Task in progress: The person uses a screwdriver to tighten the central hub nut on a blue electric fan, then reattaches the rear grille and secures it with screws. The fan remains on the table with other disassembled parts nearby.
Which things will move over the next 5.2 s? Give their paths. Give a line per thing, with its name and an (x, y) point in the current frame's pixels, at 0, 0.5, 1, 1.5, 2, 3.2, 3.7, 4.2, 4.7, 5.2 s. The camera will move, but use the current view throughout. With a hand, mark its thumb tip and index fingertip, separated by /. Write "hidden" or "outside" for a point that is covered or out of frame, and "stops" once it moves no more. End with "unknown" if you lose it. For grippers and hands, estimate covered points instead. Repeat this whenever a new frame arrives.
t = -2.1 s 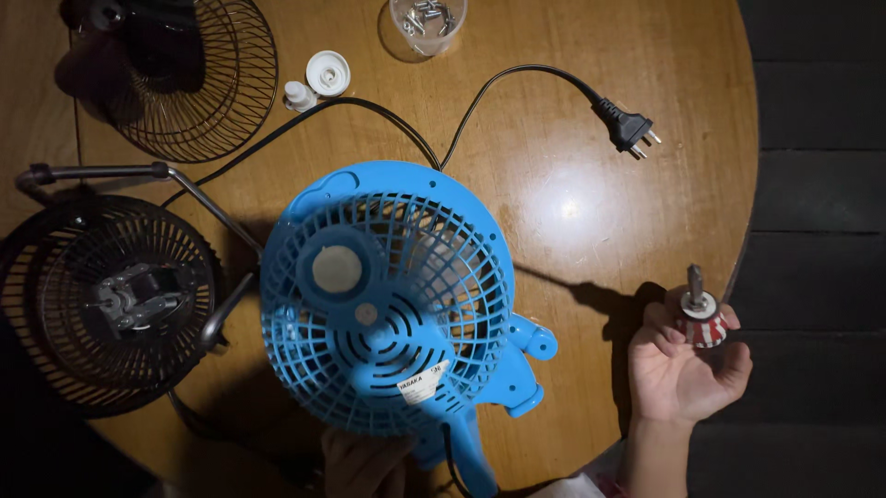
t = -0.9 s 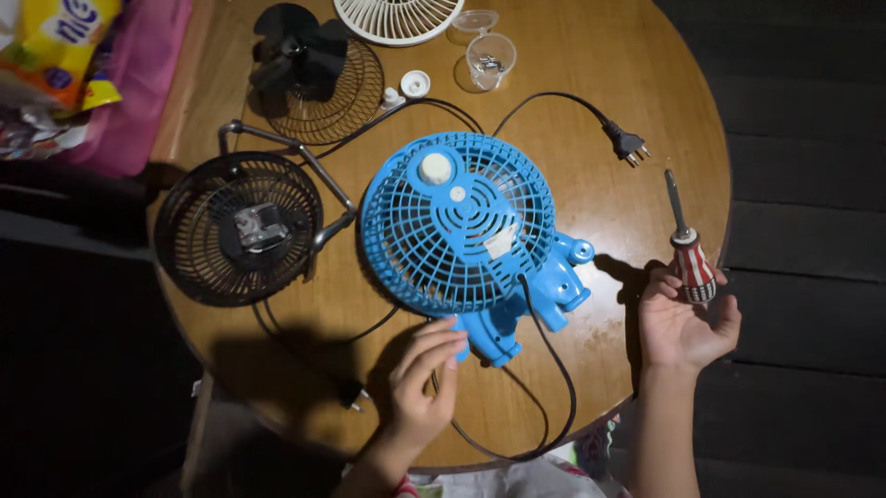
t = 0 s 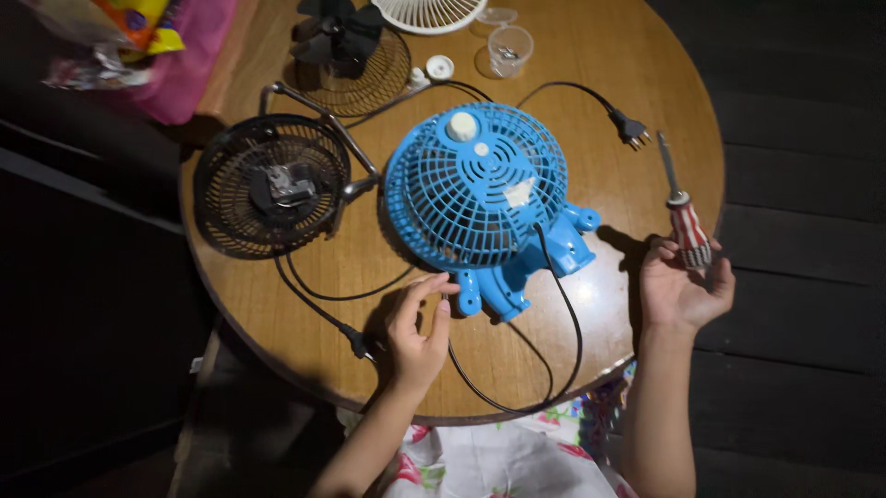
red and white flag-pattern screwdriver: (682, 214) (664, 228) (694, 265) (659, 364) (558, 309) (460, 281) (471, 290) (464, 312) stops
left hand: (445, 304)/(444, 279) (449, 305)/(441, 271) (464, 312)/(443, 260) (469, 311)/(437, 256) (469, 313)/(442, 256) (468, 310)/(444, 257) (467, 312)/(453, 261) (470, 298)/(462, 253) (476, 296)/(460, 248) (487, 301)/(447, 239)
right hand: (729, 263)/(717, 247) (704, 257)/(704, 248) (741, 269)/(725, 253) (737, 369)/(783, 360) (587, 325)/(635, 303) (478, 303)/(455, 262) (466, 306)/(453, 246) (474, 331)/(429, 260) (462, 310)/(445, 264) (472, 297)/(454, 257)

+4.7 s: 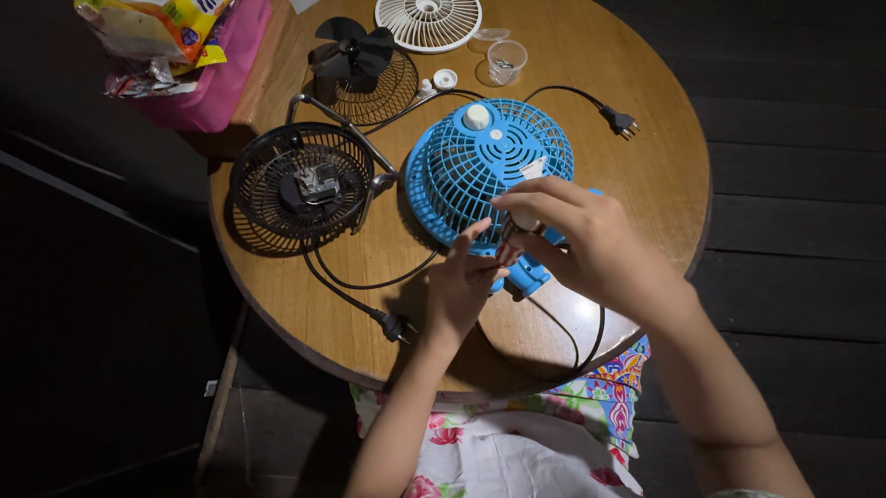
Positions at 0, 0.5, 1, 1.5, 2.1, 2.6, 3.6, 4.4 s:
red and white flag-pattern screwdriver: (515, 238) (513, 243) (530, 240) (529, 250) (529, 258) (536, 246) (543, 239) (547, 226)
left hand: (503, 268)/(487, 222) (515, 271)/(474, 213) (508, 268)/(487, 214) (509, 275)/(489, 224) (503, 271)/(491, 226) (511, 278)/(500, 227) (515, 299)/(500, 218) (366, 199)/(351, 172)
right hand: (510, 244)/(495, 196) (517, 232)/(501, 192) (510, 258)/(500, 203) (515, 272)/(504, 225) (530, 276)/(505, 226) (553, 258)/(528, 228) (553, 240)/(528, 218) (558, 233)/(541, 207)

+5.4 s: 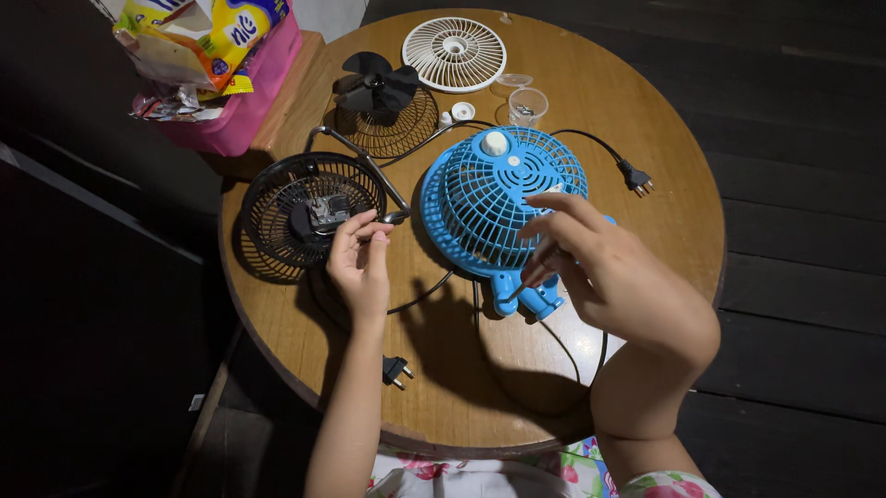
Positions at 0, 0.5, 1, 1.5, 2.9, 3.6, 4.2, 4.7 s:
red and white flag-pattern screwdriver: (537, 268) (537, 263) (547, 250) (549, 248) (547, 261) (537, 264) stops
right hand: (556, 265)/(519, 231) (552, 271)/(522, 231) (518, 265)/(533, 193) (525, 266)/(526, 204) (531, 266)/(533, 219) (529, 282)/(516, 246) (543, 275)/(517, 238) (550, 277)/(526, 226)

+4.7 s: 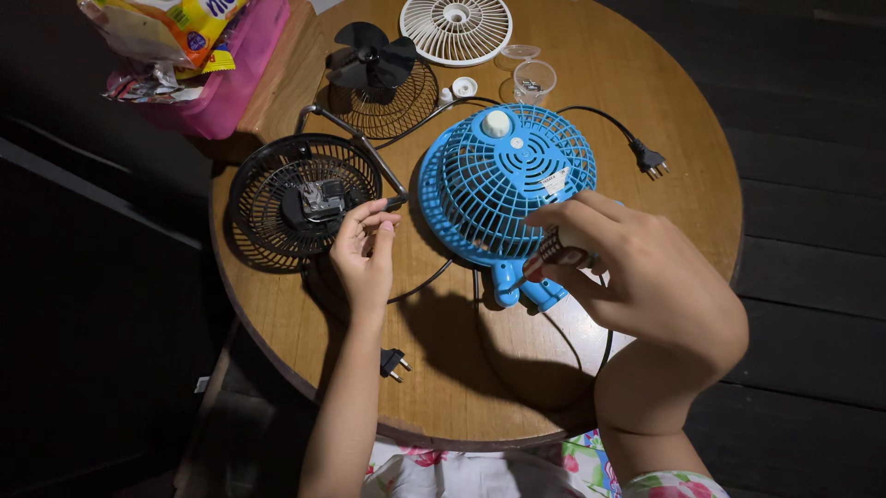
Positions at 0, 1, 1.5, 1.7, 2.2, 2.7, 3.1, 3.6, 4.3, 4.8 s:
red and white flag-pattern screwdriver: (545, 259) (590, 208) (600, 205) (658, 177) (805, 160) (795, 171) (805, 171) (818, 173) (844, 242) (641, 274)
small metal screw: hidden (489, 269) (488, 257) (471, 250) (501, 113) hidden hidden hidden hidden hidden
left hand: (387, 222)/(383, 202) (485, 278)/(482, 244) (480, 272)/(479, 253) (465, 256)/(462, 244) (493, 126)/(492, 101) (528, 81)/(542, 66) (522, 71)/(534, 58) (534, 69)/(543, 51) (475, 277)/(459, 212) (512, 310)/(457, 206)
right hand: (558, 280)/(533, 224) (620, 191)/(624, 163) (623, 201)/(630, 164) (698, 166)/(723, 125) (866, 148)/outside (850, 165)/outside (860, 168)/outside (874, 167)/outside outside (654, 288)/(678, 238)

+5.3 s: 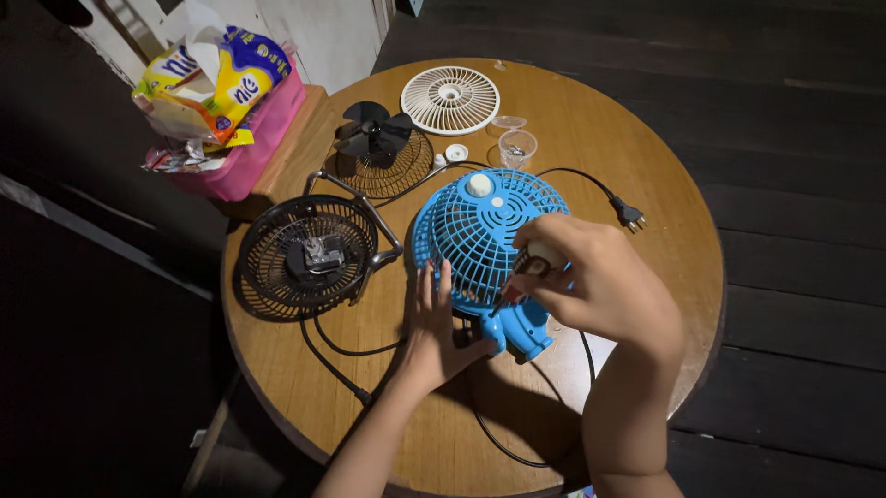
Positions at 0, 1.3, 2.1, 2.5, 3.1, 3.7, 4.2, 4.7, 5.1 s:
red and white flag-pattern screwdriver: (526, 278) (496, 271) (496, 282) (498, 273) (484, 282) (496, 276) (497, 278) (505, 281) (497, 290)
left hand: (498, 348)/(441, 261) (485, 293)/(472, 239) (503, 303)/(477, 246) (500, 297)/(474, 244) (496, 306)/(486, 244) (501, 304)/(488, 247) (499, 308)/(483, 249) (493, 305)/(482, 252) (498, 312)/(481, 251)
right hand: (531, 283)/(520, 247) (496, 287)/(491, 245) (498, 283)/(490, 262) (494, 279)/(481, 243) (500, 286)/(483, 252) (506, 277)/(498, 241) (501, 290)/(495, 240) (498, 292)/(492, 257) (508, 293)/(483, 272)

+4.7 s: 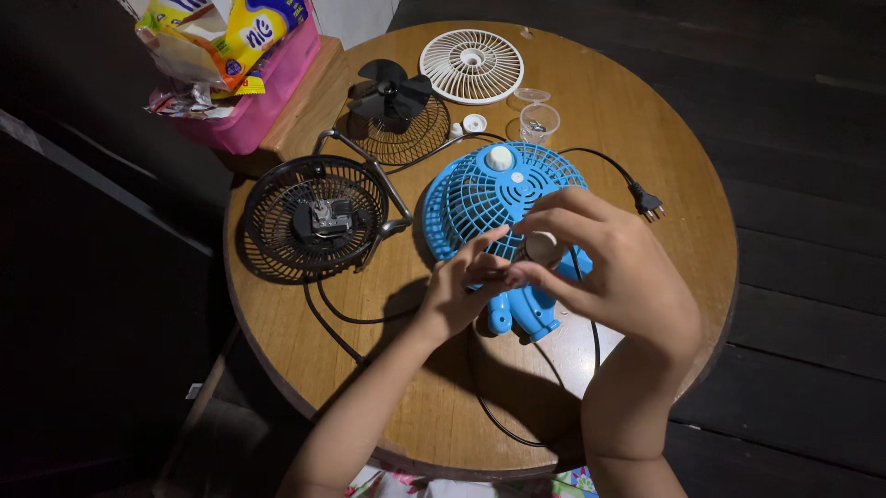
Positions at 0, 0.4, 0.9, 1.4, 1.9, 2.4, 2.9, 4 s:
red and white flag-pattern screwdriver: (532, 257) (523, 266) (525, 256) (525, 254) (528, 260) (532, 267) (519, 268) (577, 237)
left hand: (507, 284)/(501, 229) (513, 291)/(501, 227) (512, 289)/(507, 231) (508, 286)/(506, 236) (515, 291)/(504, 238) (513, 293)/(510, 243) (512, 294)/(508, 258) (453, 250)/(451, 212)
right hand: (523, 269)/(520, 232) (533, 270)/(511, 246) (538, 278)/(519, 232) (544, 267)/(522, 231) (534, 280)/(518, 232) (537, 293)/(510, 244) (515, 291)/(498, 243) (580, 251)/(583, 194)

